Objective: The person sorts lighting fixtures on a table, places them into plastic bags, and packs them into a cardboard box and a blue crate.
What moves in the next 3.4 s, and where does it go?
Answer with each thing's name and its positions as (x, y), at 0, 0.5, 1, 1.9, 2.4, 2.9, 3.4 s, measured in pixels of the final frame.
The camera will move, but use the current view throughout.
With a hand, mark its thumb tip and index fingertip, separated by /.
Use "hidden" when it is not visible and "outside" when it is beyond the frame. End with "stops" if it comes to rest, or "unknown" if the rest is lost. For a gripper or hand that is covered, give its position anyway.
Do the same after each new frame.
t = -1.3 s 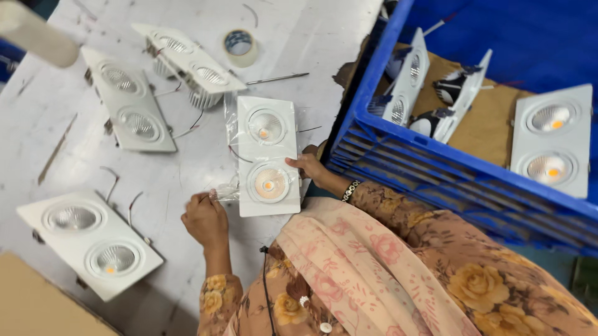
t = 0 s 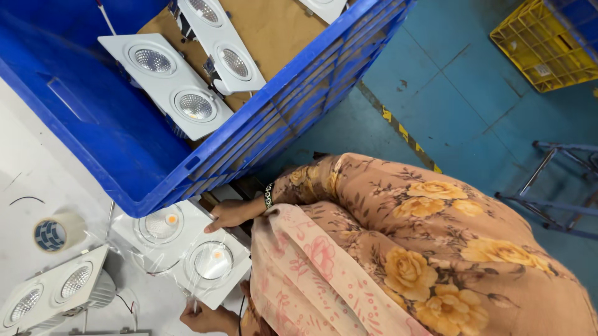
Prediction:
white twin-spot light fixture in clear plastic bag: (185, 245) (187, 243) (182, 243) outside outside outside outside
left hand: (197, 295)/(194, 303) (204, 322)/(205, 317) (274, 261)/(273, 260) outside outside outside outside
right hand: (197, 237)/(222, 228) (197, 241)/(208, 232) (180, 230)/(182, 225) outside outside outside outside

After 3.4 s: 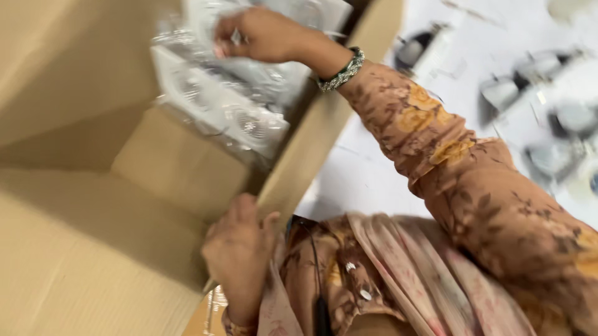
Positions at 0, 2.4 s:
left hand: (275, 213)/(250, 206) outside
right hand: (233, 60)/(239, 51) outside

